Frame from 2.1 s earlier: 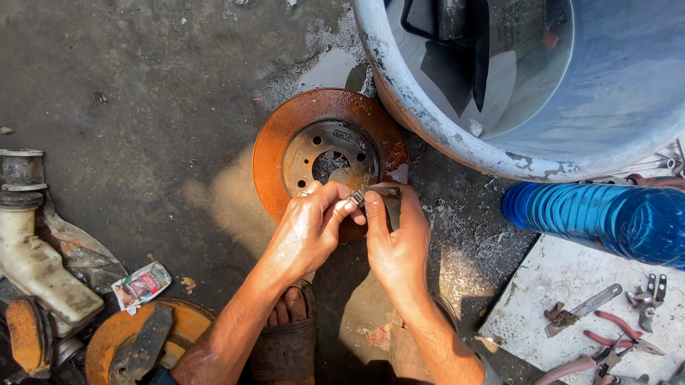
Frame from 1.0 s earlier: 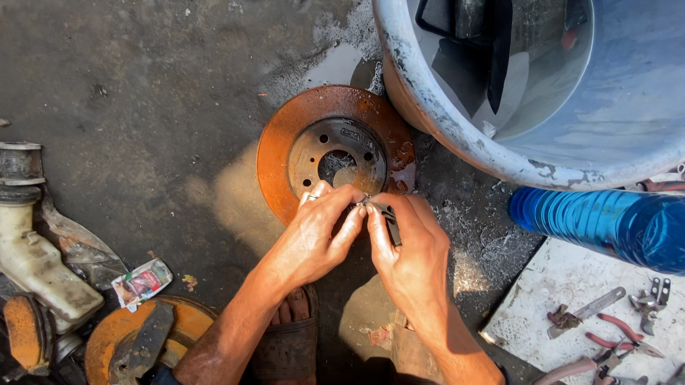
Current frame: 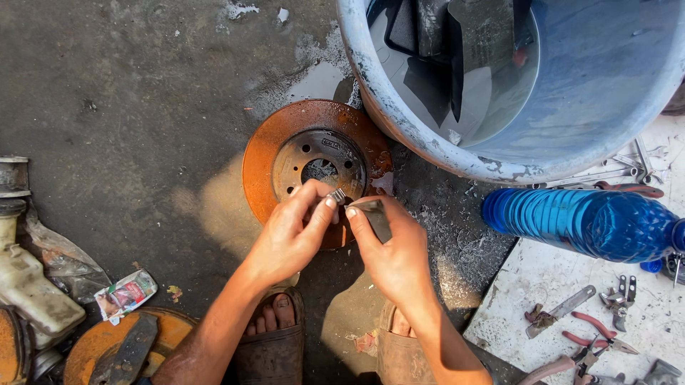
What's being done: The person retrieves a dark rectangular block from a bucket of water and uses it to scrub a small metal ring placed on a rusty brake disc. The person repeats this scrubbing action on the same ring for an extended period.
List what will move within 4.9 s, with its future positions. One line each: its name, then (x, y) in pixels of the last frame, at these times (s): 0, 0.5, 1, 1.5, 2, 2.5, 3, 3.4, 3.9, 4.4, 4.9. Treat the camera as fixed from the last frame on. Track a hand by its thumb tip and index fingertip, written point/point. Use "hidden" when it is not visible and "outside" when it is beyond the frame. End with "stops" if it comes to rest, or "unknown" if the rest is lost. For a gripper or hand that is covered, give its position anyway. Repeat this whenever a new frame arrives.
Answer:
small metal bearing ring: (335, 198) (293, 168) (331, 177) (339, 199) (345, 207) stops
thin folded dark sandpaper: (374, 216) (402, 202) (376, 200) (370, 209) (377, 219) (371, 227) (360, 228) (366, 217) stops
left hand: (327, 202)/(338, 204) (286, 175)/(302, 173) (327, 189)/(331, 183) (336, 206)/(343, 209) (339, 214)/(346, 220) (341, 211)/(347, 215) stops
right hand: (354, 206)/(355, 206) (386, 186)/(390, 191) (354, 190)/(358, 184) (349, 198)/(351, 190) (358, 212)/(360, 203) (358, 214)/(356, 209) (353, 215)/(349, 209) (352, 212)/(354, 207) (354, 208)/(354, 203) stops

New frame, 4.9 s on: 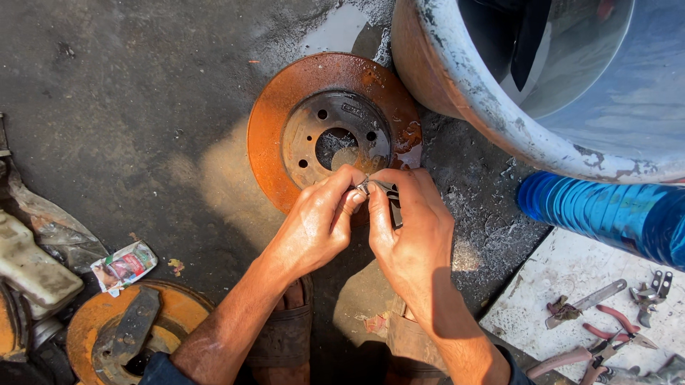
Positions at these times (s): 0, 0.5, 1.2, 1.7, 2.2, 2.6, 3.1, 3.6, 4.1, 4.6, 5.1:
small metal bearing ring: (363, 186) (365, 183) (365, 182) (360, 185) (377, 179) (371, 180) (320, 199) outside hidden hidden hidden
thin folded dark sandpaper: (391, 201) (389, 203) (394, 189) (414, 206) outside hidden hidden hidden hidden hidden hidden
left hand: (363, 189)/(363, 195) (365, 191)/(367, 196) (364, 188)/(365, 194) (364, 202)/(364, 198) (379, 197)/(373, 206) (373, 198)/(367, 206) (352, 200)/(315, 216) outside outside outside outside
right hand: (375, 183)/(376, 179) (379, 190)/(378, 185) (383, 178)/(383, 174) (407, 206)/(402, 187) outside (429, 63)/outside (510, 16)/(491, 42) (506, 93)/(504, 22) outside outside/(536, 8) outside

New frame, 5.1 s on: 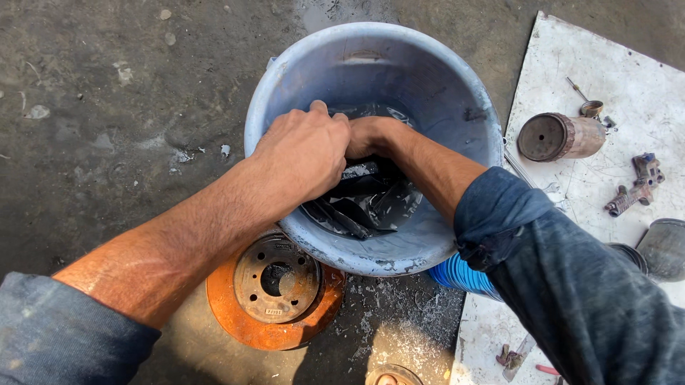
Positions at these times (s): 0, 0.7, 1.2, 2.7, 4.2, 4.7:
small metal bearing ring: hidden (308, 99) (325, 144) hidden hidden (288, 362)
dark rectangular folded abrasive block: hidden (372, 153) (381, 145) (331, 109) (381, 242) (348, 351)
crumpled red plastic wrapper: hidden hidden hidden (354, 138) (379, 166) (379, 166)
smooth black rectangular block: hidden hidden (441, 185) (420, 176) hidden (413, 206)
curled dark sandpaper sheet: hidden (373, 146) (429, 164) (331, 143) stops
left hand: (334, 147)/(324, 142) (332, 98)/(331, 102) (378, 185)/(365, 157) (331, 108)/(338, 131) (366, 239)/(369, 267) (330, 360)/(324, 360)
right hand: (331, 160)/(342, 157) (386, 169)/(357, 154) (409, 174)/(400, 145) (381, 156)/(364, 146) (400, 229)/(394, 199) (348, 329)/(331, 313)

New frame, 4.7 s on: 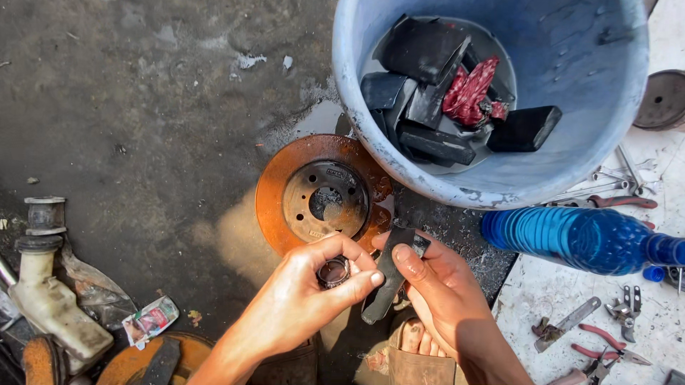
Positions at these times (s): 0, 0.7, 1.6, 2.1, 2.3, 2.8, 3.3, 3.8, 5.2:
small metal bearing ring: (333, 271) (335, 265) (325, 264) (324, 266) (331, 269) (332, 268) (334, 264) (326, 254) (335, 217)
dark rectangular folded abrasive block: (393, 273) (370, 250) (367, 245) (376, 242) (378, 243) (379, 249) (360, 252) (367, 253) (368, 224)
left hand: (377, 276)/(370, 276) (361, 272)/(353, 266) (351, 262)/(352, 261) (351, 266)/(351, 261) (361, 274)/(359, 261) (363, 265)/(365, 263) (376, 264)/(358, 259) (363, 246)/(353, 261) (347, 220)/(341, 213)
right hand: (397, 251)/(378, 235) (374, 242)/(379, 230) (377, 247)/(385, 209) (409, 236)/(405, 196) (388, 244)/(398, 202) (384, 244)/(394, 212) (386, 246)/(372, 253) (361, 270)/(358, 267) (364, 223)/(362, 224)

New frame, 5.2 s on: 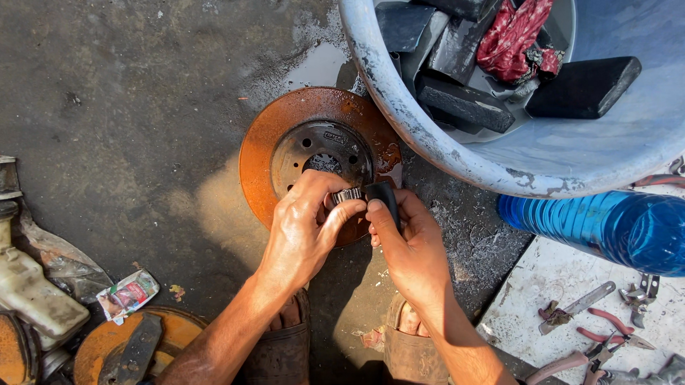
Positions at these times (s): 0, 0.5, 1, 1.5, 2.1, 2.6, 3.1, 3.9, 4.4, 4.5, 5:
dark rectangular folded abrasive block: (382, 205) (382, 208) (376, 221) (374, 221) (368, 214) (374, 226) (398, 219) (380, 222) (379, 213) (381, 222) (378, 215)
left hand: (359, 201)/(353, 192) (349, 202)/(349, 205) (344, 209)/(348, 206) (352, 212)/(349, 210) (352, 212)/(349, 212) (352, 214)/(350, 214) (346, 212)/(352, 210) (351, 208)/(351, 215) stops
right hand: (378, 205)/(375, 205) (378, 196)/(373, 194) (366, 204)/(366, 203) (365, 207)/(370, 217) (357, 199)/(362, 208) (359, 206)/(363, 214) (390, 210)/(390, 200) (363, 203)/(367, 205) (364, 198)/(369, 200) (364, 201)/(368, 202) (360, 196)/(365, 199)

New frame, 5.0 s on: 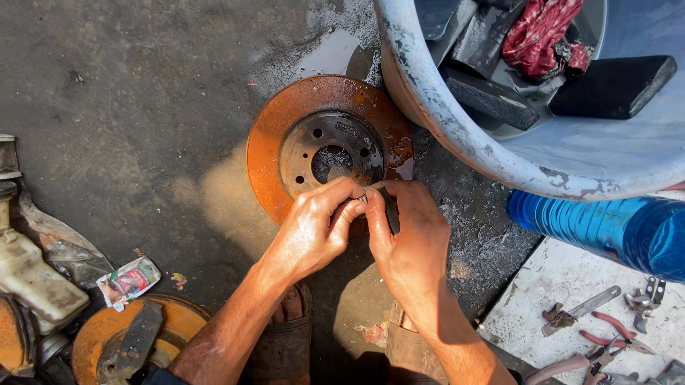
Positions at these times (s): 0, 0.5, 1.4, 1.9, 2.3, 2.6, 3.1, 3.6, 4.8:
dark rectangular folded abrasive block: (390, 211) (391, 213) (392, 211) (414, 226) (392, 233) (393, 219) stops
right hand: (372, 191)/(377, 194) (374, 196)/(378, 198) (375, 191)/(377, 190) (407, 191)/(404, 189) (385, 207)/(389, 192) (380, 202)/(386, 191) (383, 205)/(393, 202) (382, 206)/(383, 203) (377, 201)/(384, 203)

